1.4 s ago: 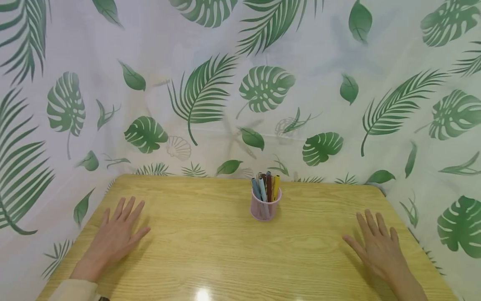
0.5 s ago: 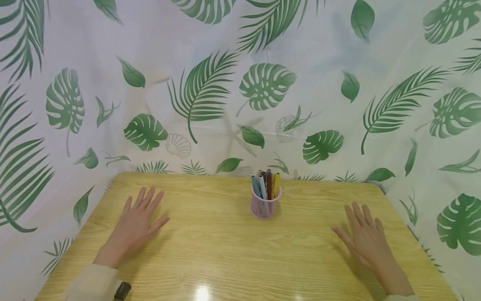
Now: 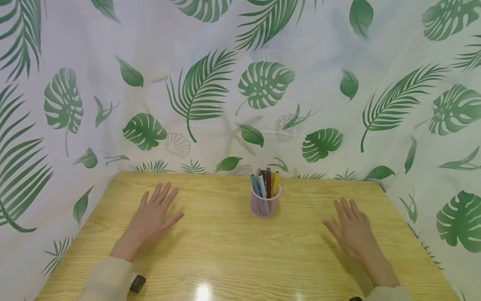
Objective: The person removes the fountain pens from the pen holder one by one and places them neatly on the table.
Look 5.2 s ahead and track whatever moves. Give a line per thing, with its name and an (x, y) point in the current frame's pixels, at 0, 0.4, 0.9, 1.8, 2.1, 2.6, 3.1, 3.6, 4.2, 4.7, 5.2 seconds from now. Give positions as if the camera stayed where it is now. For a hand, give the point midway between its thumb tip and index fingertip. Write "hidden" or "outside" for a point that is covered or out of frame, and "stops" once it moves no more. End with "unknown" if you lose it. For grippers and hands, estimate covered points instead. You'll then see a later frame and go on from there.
pink pen holder: (265, 202) (265, 202) (265, 202) (265, 202) (265, 202) (264, 202) (264, 203) (261, 205) (255, 210) (251, 215) (245, 224)
yellow fountain pen: (275, 186) (275, 186) (275, 186) (275, 186) (275, 186) (275, 186) (274, 185) (272, 187) (267, 192) (263, 197) (257, 204)
left hand: (193, 196) (206, 194) (222, 191) (248, 180) (252, 180) (258, 180) (262, 182) (260, 183) (255, 187) (252, 191) (246, 197)
right hand: (330, 205) (322, 201) (313, 196) (295, 186) (290, 184) (281, 184) (280, 185) (277, 188) (272, 192) (268, 197) (262, 204)

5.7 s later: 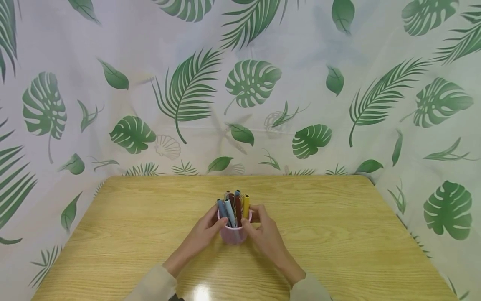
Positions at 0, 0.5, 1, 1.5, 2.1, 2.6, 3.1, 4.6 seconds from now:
pink pen holder: (234, 230) (232, 234) (228, 240) (226, 246) stops
yellow fountain pen: (246, 209) (243, 213) (240, 219) (237, 224) (237, 224) (237, 221) (236, 220) (240, 214)
blue fountain pen: (238, 193) (235, 198) (231, 203) (228, 207) (227, 208) stops
left hand: (233, 202) (231, 207) (228, 212) (226, 217) stops
right hand: (251, 209) (249, 212) (246, 217) (243, 223) (244, 222) (241, 217) (240, 214) (253, 196)

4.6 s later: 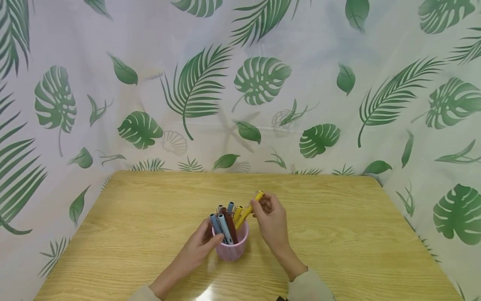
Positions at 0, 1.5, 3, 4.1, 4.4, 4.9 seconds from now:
yellow fountain pen: (247, 212) (292, 192) (287, 215) (269, 239) (265, 241) (261, 244)
right hand: (259, 195) (305, 176) (296, 194) (276, 211) (274, 212) (268, 217)

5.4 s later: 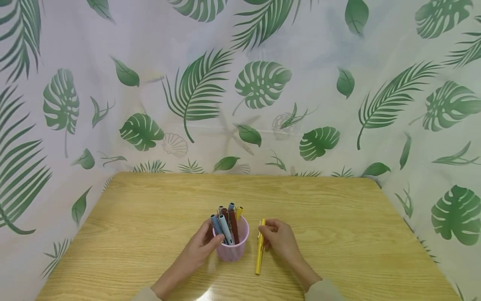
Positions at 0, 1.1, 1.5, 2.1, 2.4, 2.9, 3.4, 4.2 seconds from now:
right hand: (266, 220) (265, 222) (266, 222) (261, 213) (255, 208) (248, 205) (243, 210) (257, 200)

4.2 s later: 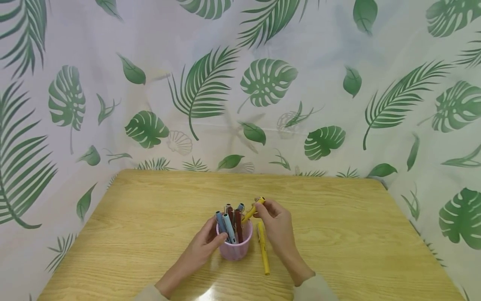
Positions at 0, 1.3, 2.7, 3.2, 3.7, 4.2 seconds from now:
yellow fountain pen: (249, 215) (280, 204) (316, 209) (311, 213) (306, 218) (301, 222)
right hand: (261, 199) (296, 186) (325, 191) (319, 196) (313, 198) (308, 202)

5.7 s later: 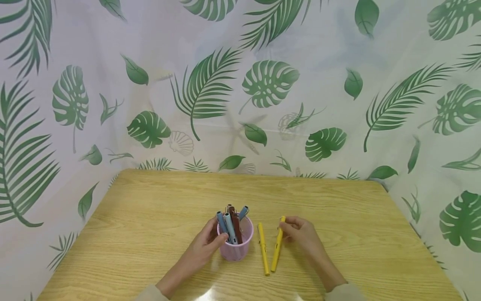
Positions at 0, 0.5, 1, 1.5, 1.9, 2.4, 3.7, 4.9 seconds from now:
yellow fountain pen: (279, 243) (275, 248) (272, 248) (271, 252) stops
blue fountain pen: (243, 215) (243, 215) (243, 215) (243, 215) (243, 215) (243, 215) (245, 212) (267, 205)
right hand: (285, 216) (279, 220) (277, 220) (277, 222) (276, 220) (264, 211) (248, 208) (281, 195)

